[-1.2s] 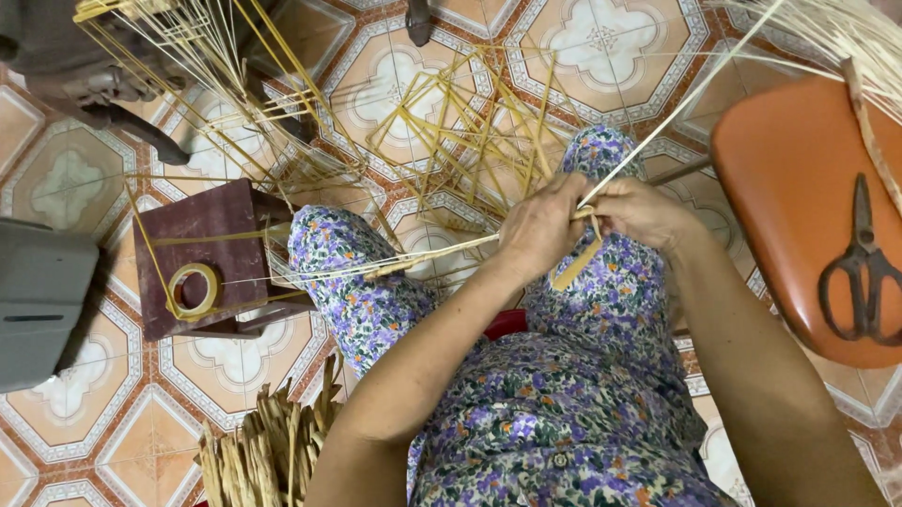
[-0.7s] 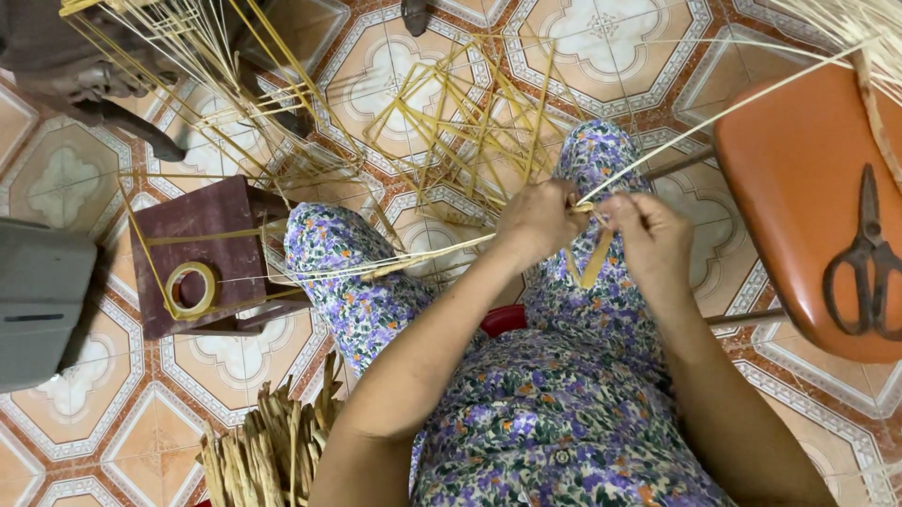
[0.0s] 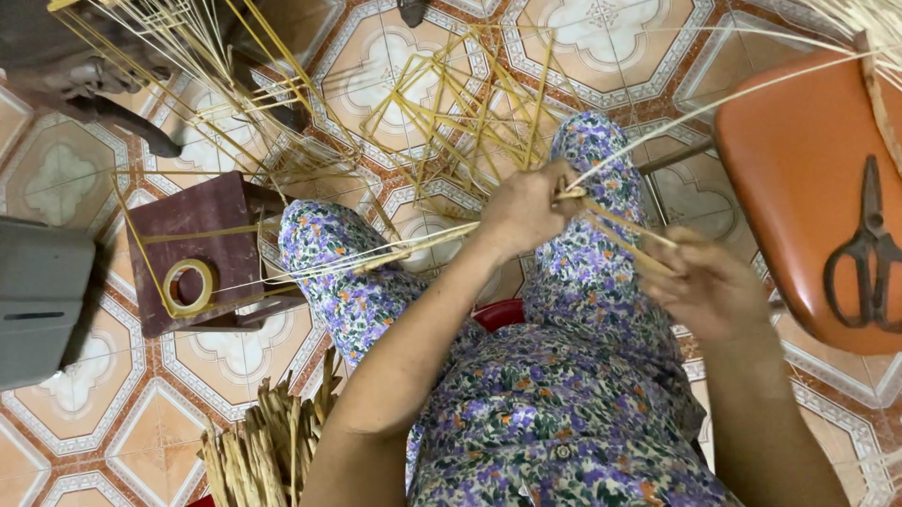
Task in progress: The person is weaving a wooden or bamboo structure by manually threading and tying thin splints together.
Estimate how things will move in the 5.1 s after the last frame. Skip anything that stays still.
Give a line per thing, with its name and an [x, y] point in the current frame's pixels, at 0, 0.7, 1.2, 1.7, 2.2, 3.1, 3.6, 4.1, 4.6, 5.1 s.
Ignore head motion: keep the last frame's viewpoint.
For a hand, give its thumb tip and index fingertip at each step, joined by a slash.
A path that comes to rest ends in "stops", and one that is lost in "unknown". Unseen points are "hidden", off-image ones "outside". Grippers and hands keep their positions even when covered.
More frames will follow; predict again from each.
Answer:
black metal scissors: [870, 249] [870, 249] [870, 249] [870, 249] [870, 249] [868, 265] [841, 264] [645, 258] [710, 275] [829, 271]
yellow wire frame with thin splints: [462, 237] [464, 244] [463, 244] [469, 236] [468, 241] [472, 250] [449, 255] [441, 255] [448, 253] [479, 255]
flat tan fiber strip: [637, 246] [744, 239] [721, 285] [710, 146] [668, 80] [626, 79] [638, 40] [659, 52] [648, 52] [783, 202]
left hand: [570, 209]/[567, 201] [583, 218]/[580, 181] [550, 216]/[616, 190] [589, 206]/[578, 195] [583, 206]/[566, 186] [601, 191]/[598, 176] [598, 177]/[593, 165] [608, 186]/[598, 182] [602, 169]/[597, 171] [677, 225]/[676, 225]
right hand: [679, 250]/[681, 268] [776, 192]/[766, 238] [764, 233]/[734, 270] [714, 170]/[711, 142] [608, 141]/[591, 142] [862, 297]/[897, 279] [833, 301]/[853, 261] [653, 288]/[659, 235] [698, 297]/[721, 248] [802, 288]/[808, 263]

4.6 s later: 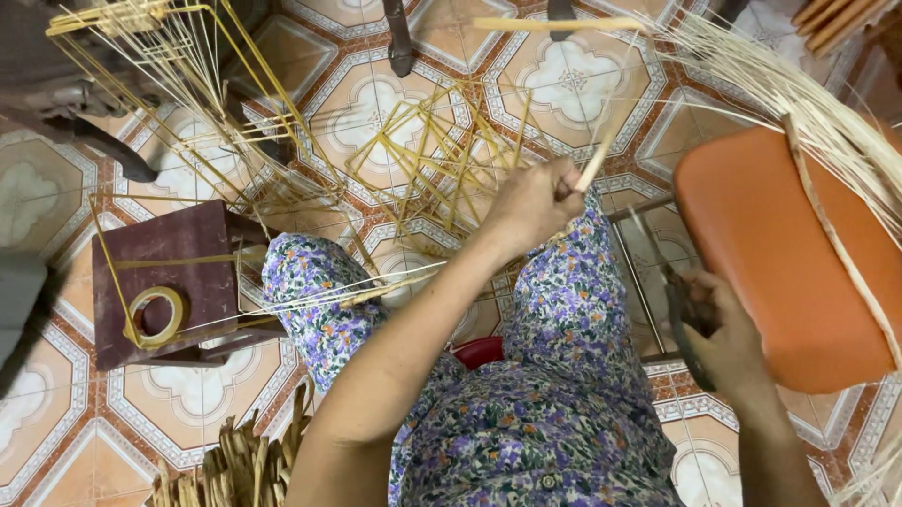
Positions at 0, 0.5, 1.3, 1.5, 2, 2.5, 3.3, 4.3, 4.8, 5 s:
black metal scissors: [675, 299] [776, 298] [797, 318] [837, 317] hidden hidden hidden hidden hidden hidden
yellow wire frame with thin splints: [437, 270] [466, 273] [466, 273] [466, 273] [459, 268] [435, 271] [420, 306] [459, 322] [439, 372] [428, 362]
flat tan fiber strip: [620, 99] [735, 235] [723, 256] [710, 278] [648, 188] [458, 226] [469, 261] [485, 294] [477, 358] [470, 357]
left hand: [579, 199]/[574, 201] [645, 254]/[644, 253] [680, 270]/[668, 266] [661, 285]/[653, 280] [445, 282]/[424, 253] [418, 212]/[413, 217] [347, 318]/[318, 360] [434, 300]/[381, 254] [391, 363]/[343, 285] [387, 344]/[355, 295]
right hand: [664, 321]/[684, 276] [754, 314]/[758, 292] [777, 336]/[806, 323] [815, 326]/[852, 301] [635, 202]/[628, 208] [447, 267]/[474, 271] [478, 292]/[475, 264] [488, 325]/[492, 326] [464, 396]/[473, 408] [450, 391]/[447, 379]

